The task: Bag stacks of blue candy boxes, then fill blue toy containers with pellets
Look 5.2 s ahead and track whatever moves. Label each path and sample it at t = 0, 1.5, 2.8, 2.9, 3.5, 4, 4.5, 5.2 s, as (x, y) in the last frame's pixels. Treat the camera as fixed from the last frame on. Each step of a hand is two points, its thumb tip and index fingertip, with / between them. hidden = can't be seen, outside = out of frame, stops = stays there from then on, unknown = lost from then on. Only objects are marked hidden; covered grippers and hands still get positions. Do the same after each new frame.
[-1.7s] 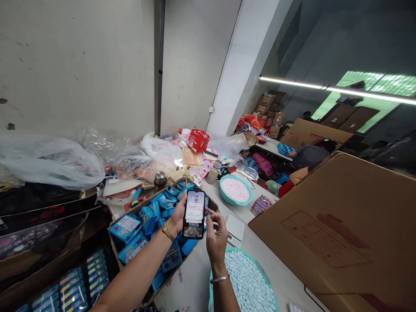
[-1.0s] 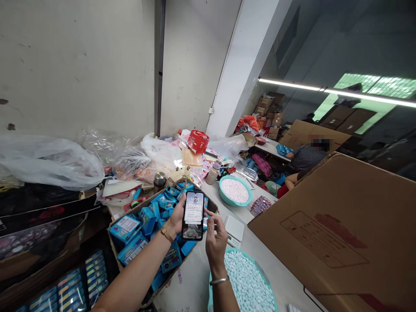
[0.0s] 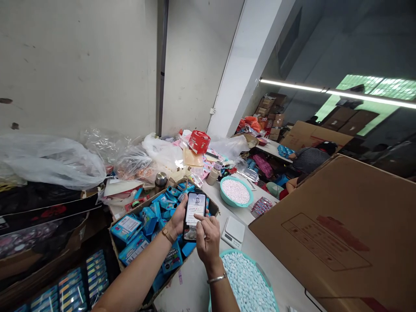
right hand: (200, 224)/(193, 227) (198, 223)/(192, 229) (212, 221)/(206, 216) (209, 221)/(202, 215) (203, 223)/(196, 218) (195, 223)/(189, 227) (224, 218)/(220, 215) (216, 227)/(209, 228)

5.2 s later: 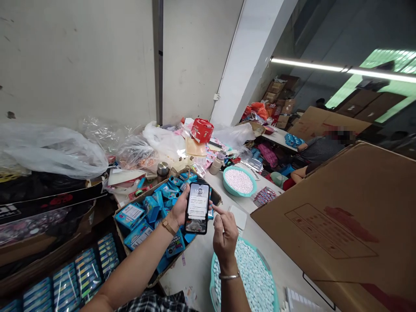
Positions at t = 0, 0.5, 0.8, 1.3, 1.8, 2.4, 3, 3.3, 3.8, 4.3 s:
right hand: (218, 218)/(210, 219) (209, 216)/(204, 218) (206, 215)/(202, 221) (196, 216)/(193, 222) (222, 214)/(217, 218) (203, 216)/(200, 224) (208, 214)/(205, 221) (222, 213)/(217, 217) (214, 213)/(210, 218) (204, 215)/(200, 223)

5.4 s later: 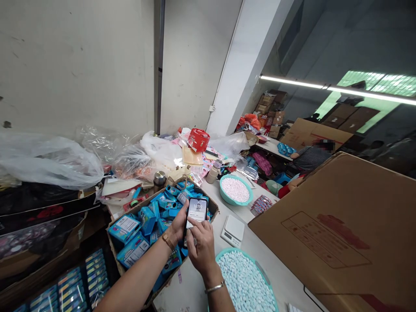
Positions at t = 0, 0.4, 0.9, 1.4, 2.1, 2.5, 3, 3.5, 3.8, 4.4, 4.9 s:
right hand: (191, 231)/(186, 235) (191, 231)/(186, 235) (190, 231)/(186, 237) (190, 230)/(186, 235) (191, 230)/(186, 231) (191, 229)/(187, 233) (191, 229)/(187, 233) (192, 229)/(188, 233) (193, 229)/(188, 233) (193, 228)/(188, 232) (223, 227)/(220, 234)

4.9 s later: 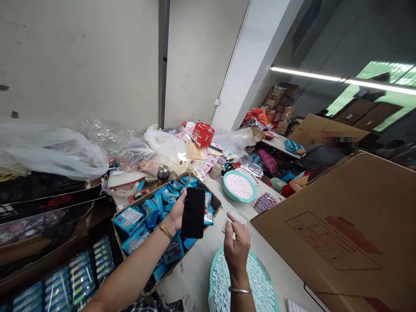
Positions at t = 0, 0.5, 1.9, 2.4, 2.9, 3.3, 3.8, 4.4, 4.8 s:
black smartphone: (193, 212) (196, 218) (193, 224) (192, 228) (191, 229) (191, 230) (192, 230) (194, 231) (195, 233)
left hand: (187, 190)/(206, 200) (188, 193)/(209, 205) (182, 199)/(206, 206) (183, 204)/(204, 212) (184, 206)/(204, 215) (185, 206)/(204, 215) (185, 207)/(204, 217) (188, 207)/(208, 218) (190, 209)/(208, 218)
right hand: (226, 224)/(223, 230) (217, 230)/(211, 226) (219, 233)/(217, 237) (212, 233)/(205, 233) (210, 233)/(204, 235) (210, 233)/(203, 234) (209, 234)/(203, 233) (200, 242)/(197, 245) (201, 238)/(198, 240)

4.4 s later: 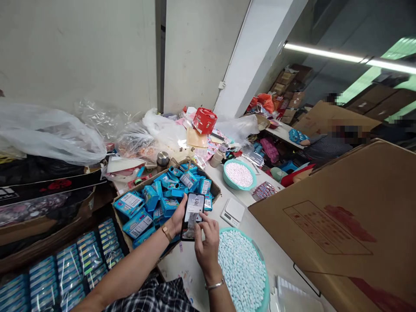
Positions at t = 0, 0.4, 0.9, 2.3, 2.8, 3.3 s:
right hand: (198, 227)/(195, 230) (199, 223)/(196, 225) (207, 227)/(200, 232) (200, 157)/(199, 160) (197, 156)/(196, 157) (196, 157)/(196, 159)

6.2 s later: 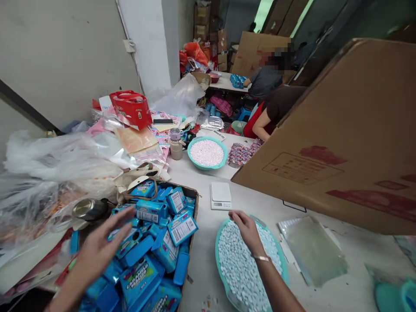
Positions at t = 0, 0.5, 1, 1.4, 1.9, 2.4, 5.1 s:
blue toy candy container: (140, 279) (145, 290) outside outside outside outside (310, 228)
blue toy candy container: (183, 228) (182, 226) (197, 238) outside outside outside (302, 233)
clear plastic bags: (313, 250) (313, 250) (313, 250) (313, 250) (313, 250) (313, 250) (327, 249)
left hand: (135, 222)/(136, 207) (158, 297)/(153, 261) outside/(96, 310) outside outside outside (322, 228)/(307, 230)
right hand: (231, 214)/(227, 215) (186, 233)/(197, 212) (208, 252)/(219, 231) outside unknown

